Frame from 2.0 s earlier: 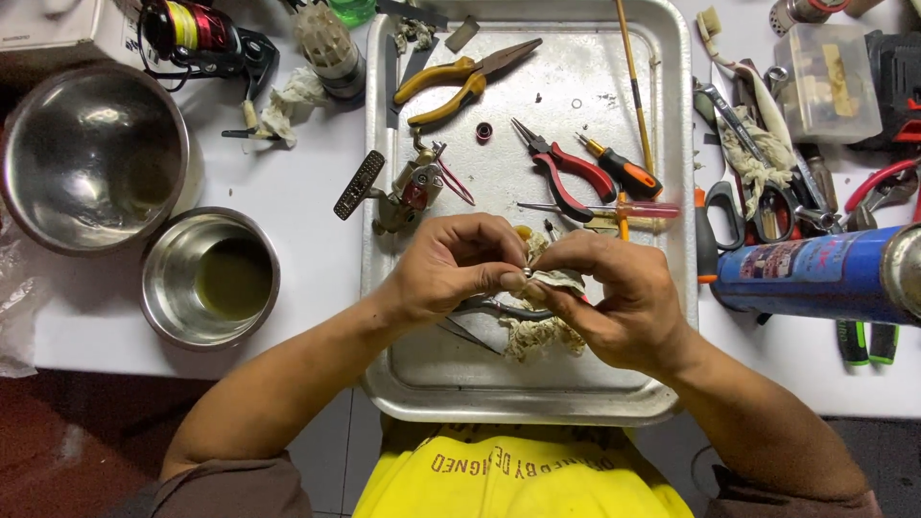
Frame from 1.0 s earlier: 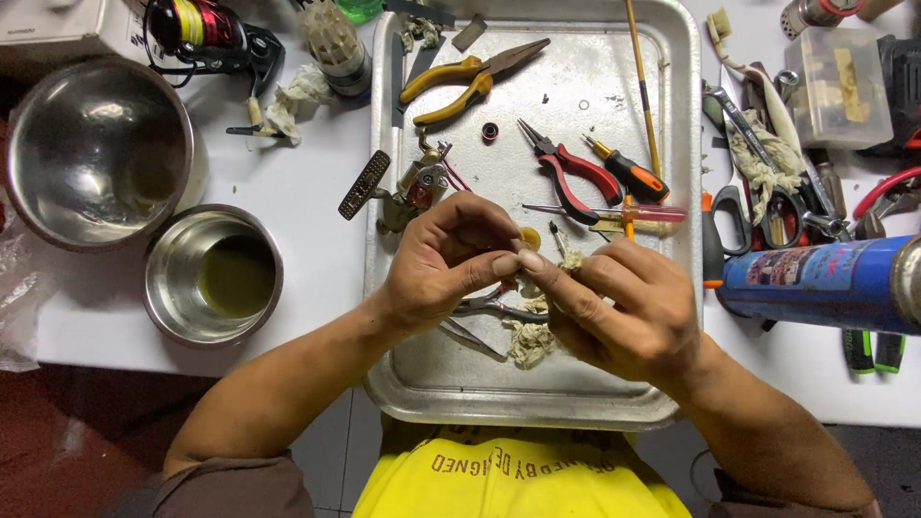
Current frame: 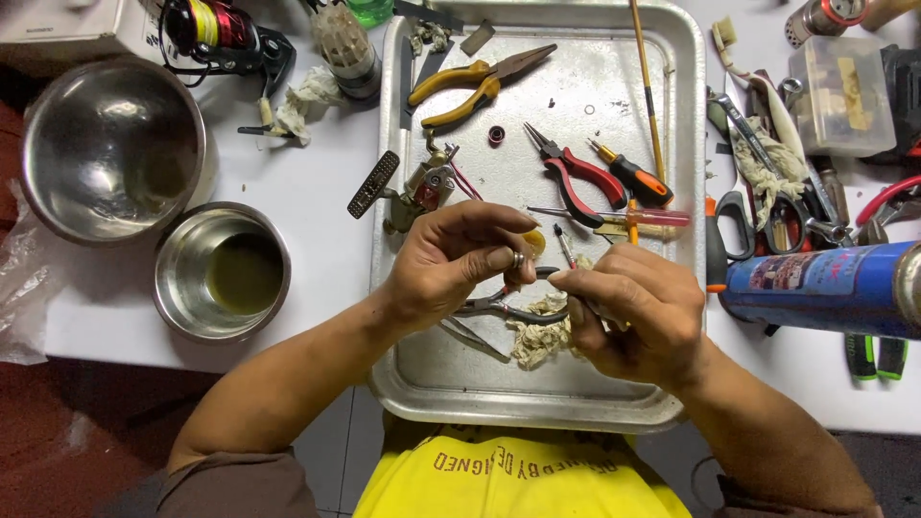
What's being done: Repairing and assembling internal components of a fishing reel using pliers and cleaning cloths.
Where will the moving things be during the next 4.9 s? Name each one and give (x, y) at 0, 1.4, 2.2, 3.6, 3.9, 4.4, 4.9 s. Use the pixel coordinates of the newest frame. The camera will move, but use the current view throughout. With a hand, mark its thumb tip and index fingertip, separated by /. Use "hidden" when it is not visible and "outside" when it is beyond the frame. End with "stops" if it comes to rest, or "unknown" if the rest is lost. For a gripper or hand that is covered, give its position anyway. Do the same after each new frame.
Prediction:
small metal bushing: (518, 259) (513, 233) (550, 301) (535, 244) (527, 240) stops
crumpled off-white cleaning cloth: (604, 317) (451, 378) stops
stained brownish rag: (540, 335) (540, 335) (540, 335) (540, 335) (521, 344) (497, 370) (510, 368)
black-handled pliers: (494, 302) (494, 302) (494, 302) (494, 302) (494, 302) (470, 319) (463, 328)
left hand: (513, 254)/(528, 222) (499, 240)/(509, 226) (540, 303)/(561, 289) (530, 247)/(541, 227) (523, 245)/(529, 223) stops
right hand: (571, 291)/(550, 278) (596, 234)/(604, 225) (553, 312)/(569, 294) (560, 274)/(555, 268) (534, 342)/(537, 324) (503, 363)/(514, 348) (620, 256)/(637, 245)

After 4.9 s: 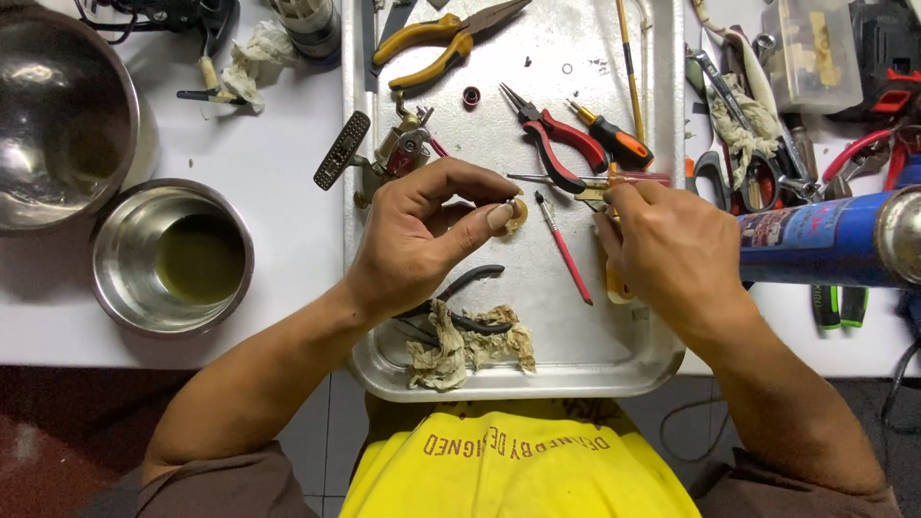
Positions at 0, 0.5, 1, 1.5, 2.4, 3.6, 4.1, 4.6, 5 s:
small metal bushing: (511, 204) (519, 211) (522, 215) (520, 214) (535, 246) (532, 242) stops
dark gray sandpaper scrap: hidden (584, 221) (586, 242) (586, 242) hidden hidden hidden hidden hidden
olive-yellow sandpaper piece: (593, 200) (593, 200) (592, 195) (584, 223) (551, 244) (549, 236) (545, 234) stops
left hand: (504, 208)/(512, 185) (512, 216)/(522, 194) (517, 229)/(527, 201) (511, 219)/(528, 206) (524, 244)/(533, 226) (524, 237)/(533, 223) (525, 244)/(534, 225) (524, 239)/(537, 221) (533, 244)/(544, 226)
right hand: (602, 222)/(618, 209) (597, 231)/(606, 228) (598, 213)/(605, 187) (591, 226)/(601, 210) (550, 238)/(550, 218) (545, 241)/(546, 219) (542, 236)/(549, 217) stops

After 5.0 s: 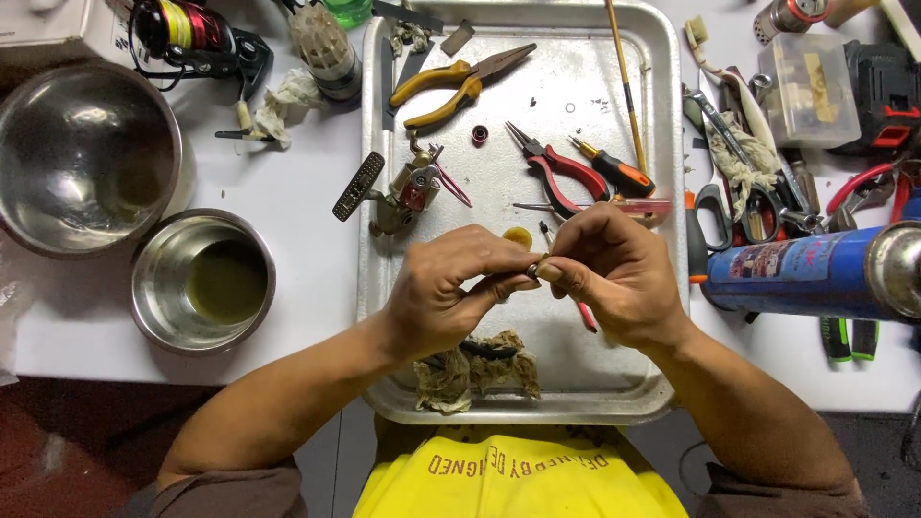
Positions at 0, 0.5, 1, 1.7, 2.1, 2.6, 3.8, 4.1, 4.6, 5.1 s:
olive-yellow sandpaper piece: (541, 263) (543, 261) (543, 259) (541, 258) (537, 254) (536, 254) (535, 254) (562, 241) (535, 253) (536, 251)
left hand: (534, 274)/(544, 258) (527, 270)/(543, 260) (524, 268)/(538, 260) (524, 263)/(539, 259) (527, 261)/(542, 255) (531, 267)/(544, 258) (530, 263)/(547, 267) (520, 255)/(542, 257) (534, 264)/(548, 265) (526, 259)/(538, 266)
right hand: (543, 264)/(555, 250) (543, 262)/(554, 251) (543, 255)/(549, 257) (545, 259)/(535, 247) (540, 254)/(535, 243) (541, 252)/(538, 246) (540, 252)/(545, 257) (568, 233)/(572, 239) (532, 250)/(543, 250) (538, 246)/(545, 262)

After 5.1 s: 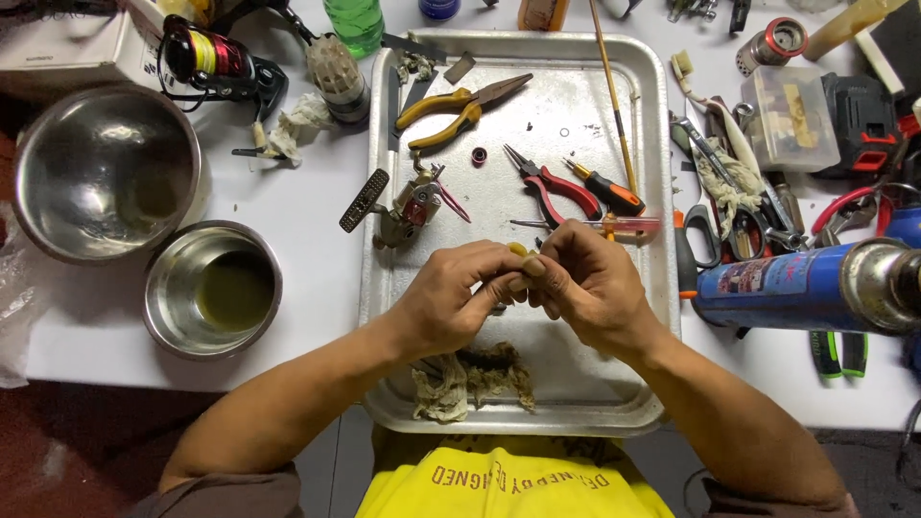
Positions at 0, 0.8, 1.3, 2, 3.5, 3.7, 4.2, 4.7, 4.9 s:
olive-yellow sandpaper piece: (530, 262) (527, 263) (539, 247) (527, 266) (522, 275) (527, 280) (527, 276) stops
left hand: (520, 269)/(532, 276) (520, 267)/(529, 281) (515, 256)/(532, 270) (529, 279)/(533, 283) (534, 288)/(527, 308) (528, 288)/(526, 310) stops
right hand: (531, 257)/(538, 273) (528, 257)/(533, 275) (548, 251)/(542, 255) (534, 271)/(535, 273) (531, 278)/(529, 290) (532, 281)/(533, 291) (535, 281)/(530, 294) (527, 276)/(533, 292) (529, 276)/(532, 292)

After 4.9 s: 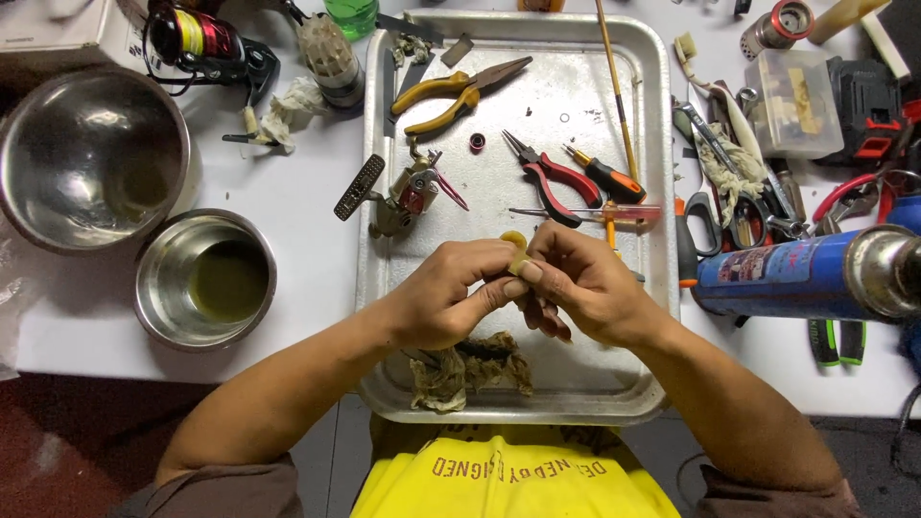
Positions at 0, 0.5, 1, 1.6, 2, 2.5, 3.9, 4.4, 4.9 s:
left hand: (525, 274)/(524, 301) (519, 265)/(522, 296) (531, 278)/(526, 298) (529, 279)/(530, 304) (517, 276)/(529, 303) (528, 280)/(537, 297) (530, 284)/(535, 308) (527, 294)/(530, 321) (526, 296)/(527, 325)

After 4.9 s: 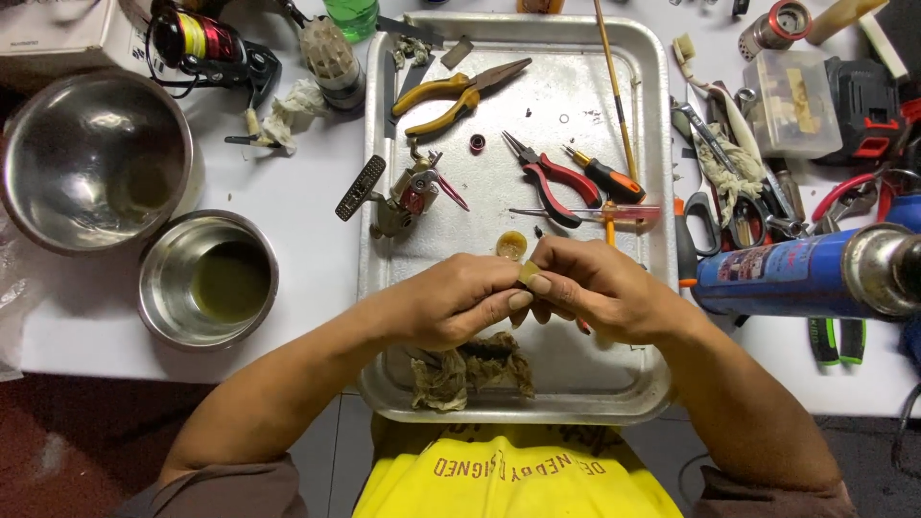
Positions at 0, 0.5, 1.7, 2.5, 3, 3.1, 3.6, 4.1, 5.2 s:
small metal bushing: hidden hidden hidden hidden (521, 260) (518, 255) (519, 257) (521, 259) (513, 280)
olive-yellow sandpaper piece: (528, 273) (527, 274) (533, 256) (523, 269) (561, 239) (576, 226) (521, 260) (544, 244) (520, 271)
left hand: (528, 294)/(528, 323) (525, 290)/(522, 321) (529, 277)/(530, 292) (530, 283)/(529, 310) (516, 270)/(521, 298) (513, 263)/(519, 294) (527, 274)/(526, 304) (519, 267)/(519, 300) (524, 297)/(516, 315)
right hand: (531, 275)/(534, 296) (529, 276)/(533, 298) (536, 261)/(537, 283) (527, 269)/(537, 296) (567, 238)/(568, 272) (585, 223)/(578, 261) (532, 259)/(528, 279) (558, 243)/(557, 272) (522, 268)/(543, 288)

